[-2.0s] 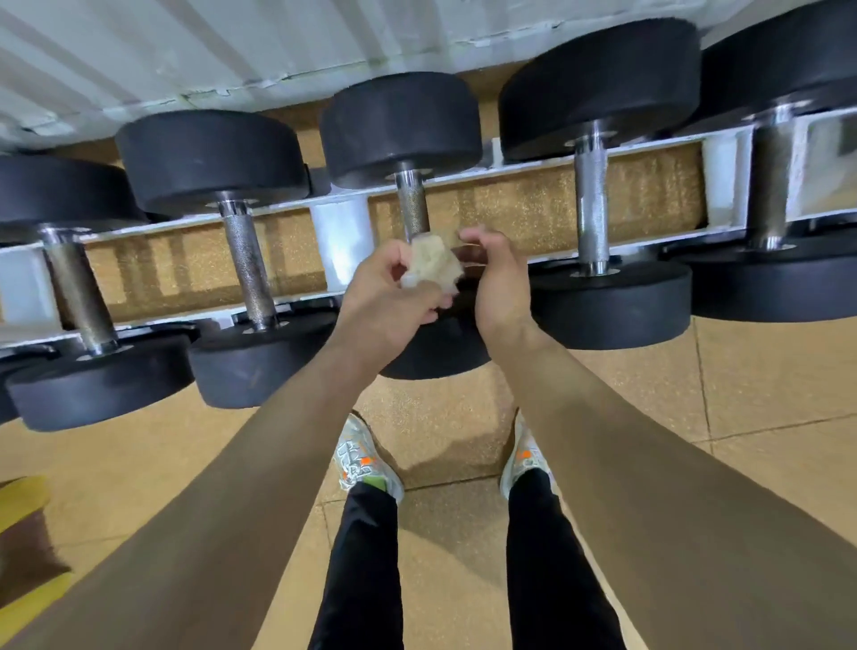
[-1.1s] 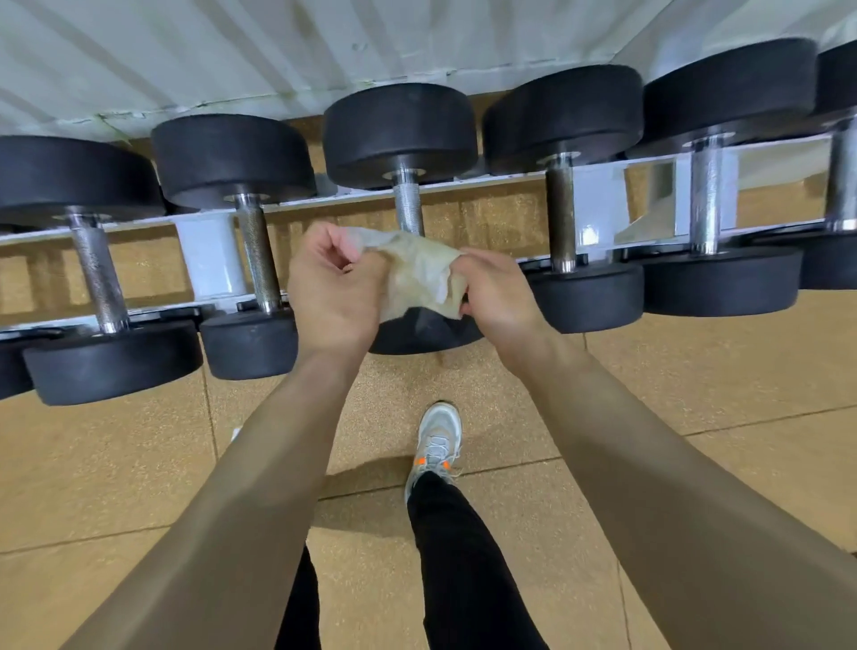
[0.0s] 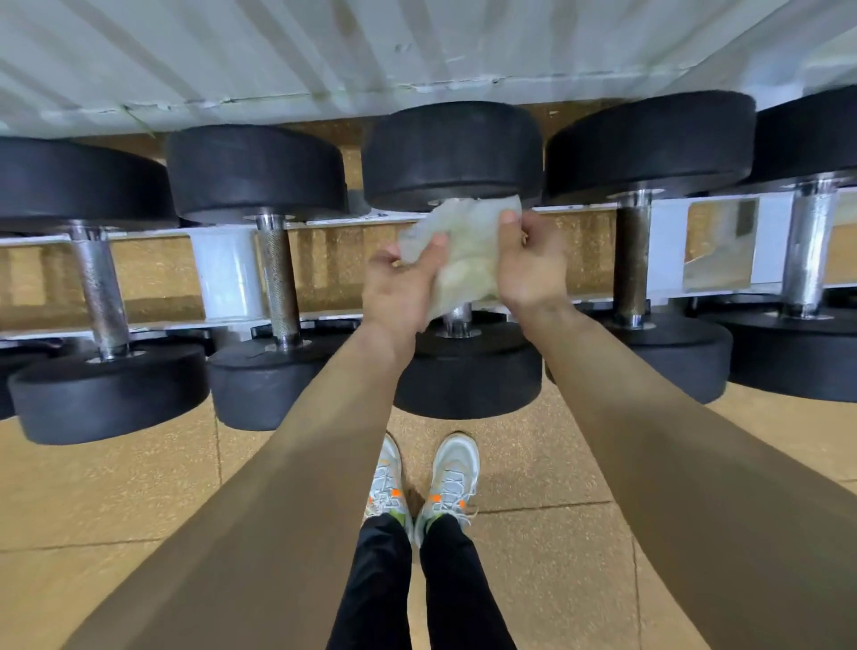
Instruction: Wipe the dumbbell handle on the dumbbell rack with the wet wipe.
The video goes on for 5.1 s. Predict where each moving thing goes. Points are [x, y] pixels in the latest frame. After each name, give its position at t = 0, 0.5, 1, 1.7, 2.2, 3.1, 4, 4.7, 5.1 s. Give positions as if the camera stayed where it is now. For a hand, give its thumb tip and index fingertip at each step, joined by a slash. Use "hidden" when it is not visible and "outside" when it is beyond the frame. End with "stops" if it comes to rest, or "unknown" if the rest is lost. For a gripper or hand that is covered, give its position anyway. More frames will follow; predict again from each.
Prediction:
white wet wipe: [465, 251] [459, 260] [431, 243] [448, 262] [446, 266] [456, 269] [457, 264] [456, 240] [453, 263]
left hand: [445, 235]/[424, 252] [412, 229]/[404, 224] [395, 281]/[390, 279] [399, 280]/[403, 281] [400, 275]/[408, 278] stops
right hand: [511, 209]/[492, 233] [506, 210]/[496, 235] [438, 242]/[463, 242] [420, 286]/[433, 290] [415, 230]/[422, 236] [413, 262]/[429, 273] [414, 215]/[428, 223] [410, 256]/[446, 258] [415, 233]/[429, 240]

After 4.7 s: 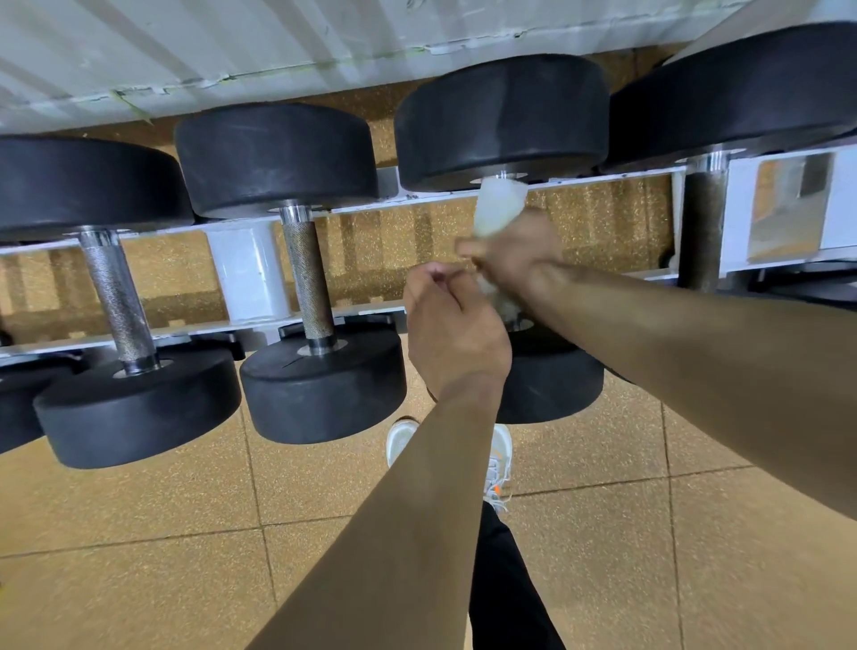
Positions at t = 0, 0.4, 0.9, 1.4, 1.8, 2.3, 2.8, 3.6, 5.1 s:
white wet wipe: [499, 221] [502, 249] [509, 251] [499, 267] [504, 266] [512, 260] [508, 268] [485, 284] [499, 305]
left hand: [444, 272]/[455, 275] [449, 268]/[459, 273] [504, 253]/[488, 278] [483, 275]/[435, 253] [531, 300]/[508, 276] [547, 229]/[523, 240] [555, 244]/[542, 270] [465, 248]/[481, 286] [518, 265]/[476, 286]
right hand: [449, 243]/[486, 242] [457, 217]/[473, 225] [489, 302]/[494, 274] [539, 275]/[529, 261] [578, 275]/[564, 272] [581, 274]/[565, 279] [579, 271]/[562, 282] [585, 278]/[552, 285] [520, 277]/[521, 286]

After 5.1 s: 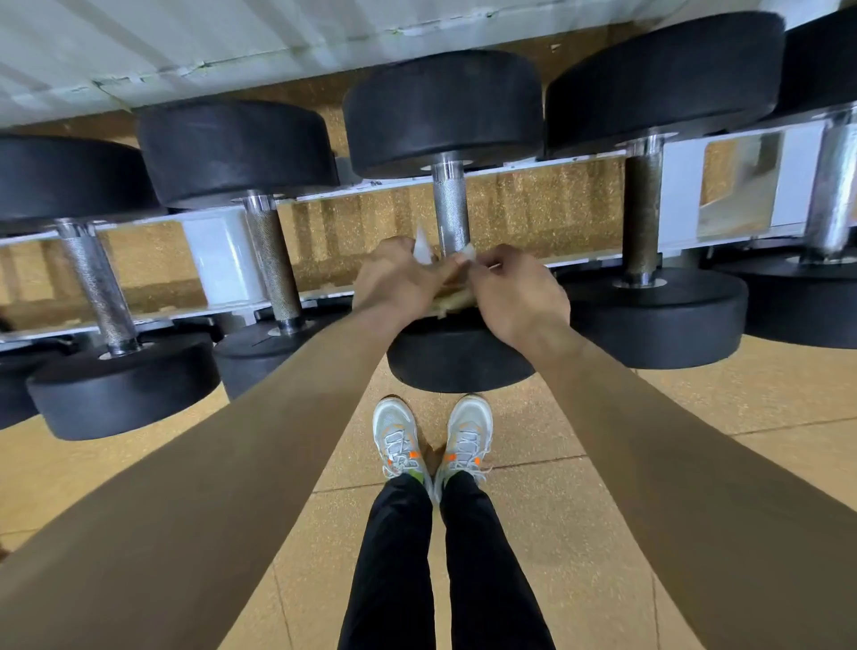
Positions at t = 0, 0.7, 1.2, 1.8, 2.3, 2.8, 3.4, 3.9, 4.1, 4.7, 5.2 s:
white wet wipe: [451, 285] [468, 258] [453, 267] [455, 268] [457, 265] [464, 239] [427, 228] [431, 223] [440, 227] [451, 231] [446, 279]
left hand: [466, 248]/[431, 268] [449, 268]/[423, 279] [449, 293]/[435, 270] [423, 280]/[421, 267] [415, 254]/[418, 248] [472, 248]/[459, 246] [390, 215]/[414, 217] [426, 216]/[428, 212] [435, 212]/[439, 211] [436, 204]/[442, 204] [430, 281]/[439, 291]
right hand: [468, 258]/[472, 267] [528, 225]/[528, 217] [480, 292]/[482, 287] [486, 289]/[483, 277] [486, 264]/[483, 259] [487, 219]/[470, 224] [476, 184]/[426, 203] [468, 176]/[439, 191] [466, 204]/[437, 210] [470, 218]/[464, 222] [481, 252]/[479, 272]

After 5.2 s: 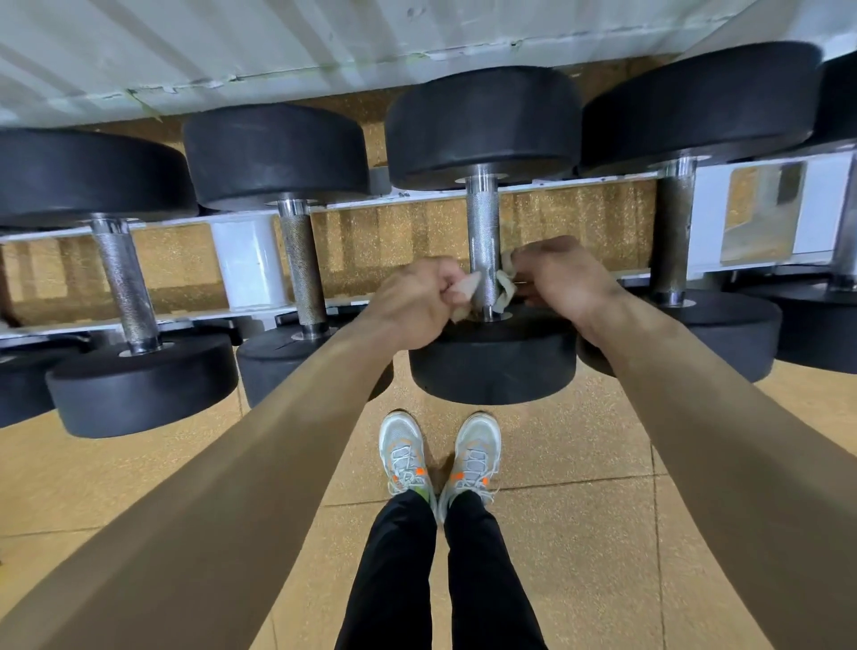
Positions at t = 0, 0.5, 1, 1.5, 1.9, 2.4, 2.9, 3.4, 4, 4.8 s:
white wet wipe: [475, 290] [508, 318] [736, 377] [788, 298] [689, 228] [671, 220] [672, 210] [656, 223] [676, 242] [677, 248]
left hand: [459, 291]/[469, 301] [505, 275]/[518, 277] [684, 261]/[678, 264] [738, 242]/[730, 243] [643, 186]/[623, 185] [609, 243]/[605, 236] [623, 241]/[621, 243] [615, 237]/[618, 243] [620, 232]/[623, 243] [614, 225]/[610, 244]
right hand: [512, 264]/[508, 285] [551, 327]/[519, 321] [850, 321]/[821, 377] outside/[836, 236] [757, 156]/[736, 171] [704, 193]/[709, 214] [636, 170]/[641, 187] [619, 241]/[641, 242] [638, 245]/[635, 259] [641, 244]/[642, 271]

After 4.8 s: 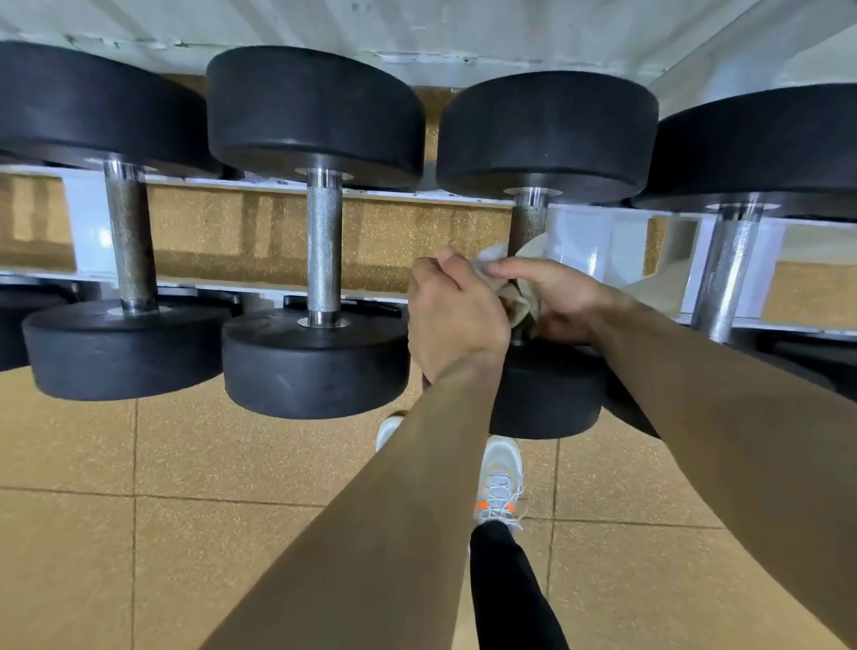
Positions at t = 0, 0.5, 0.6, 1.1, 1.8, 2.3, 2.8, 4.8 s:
white wet wipe: [513, 281] [514, 251] [513, 264] [493, 243] [526, 286] [537, 274] [542, 260] [534, 255]
left hand: [438, 245]/[452, 266] [435, 243]/[449, 265] [437, 243]/[451, 265] [431, 247]/[445, 264] [449, 248]/[444, 272] [556, 277]/[517, 274] [586, 209]/[578, 240] [509, 219]/[534, 231]
right hand: [482, 271]/[473, 299] [481, 216]/[495, 233] [489, 230]/[491, 261] [467, 204]/[493, 220] [498, 254]/[497, 281] [607, 260]/[576, 270] [621, 296]/[588, 294] [625, 311]/[589, 307]

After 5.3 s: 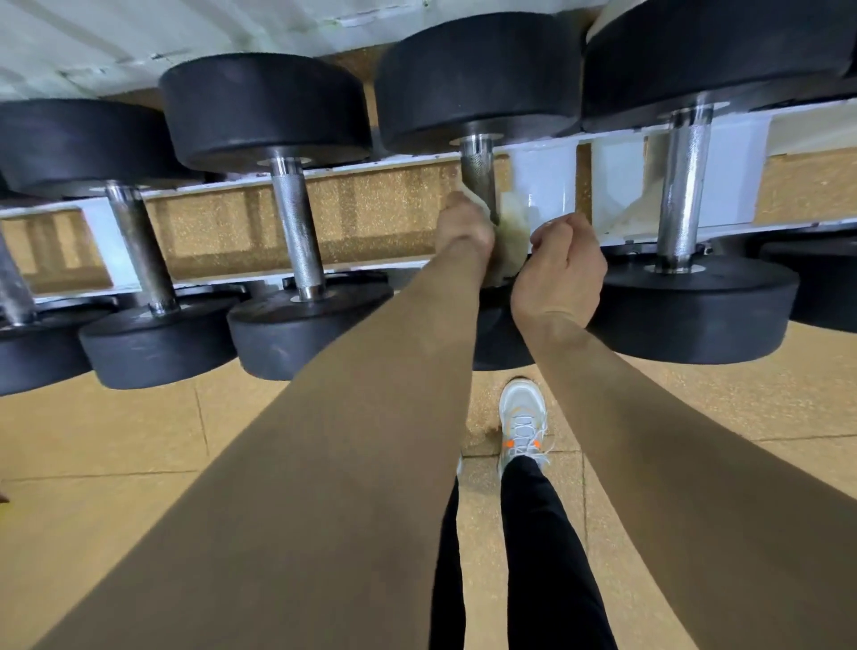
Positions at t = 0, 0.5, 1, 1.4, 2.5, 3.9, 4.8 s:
white wet wipe: [502, 239] [497, 196] [494, 204] [492, 211] [504, 190] [578, 279] [710, 176]
left hand: [456, 205]/[467, 217] [459, 160]/[497, 177] [446, 171]/[485, 172] [478, 202]/[503, 219] [453, 142]/[467, 173] [596, 273]/[604, 254] [631, 191]/[597, 187]
right hand: [559, 234]/[533, 241] [563, 239]/[536, 245] [559, 236]/[533, 247] [560, 237]/[534, 246] [558, 239]/[533, 251] [637, 203]/[546, 256] [809, 142]/[852, 124]

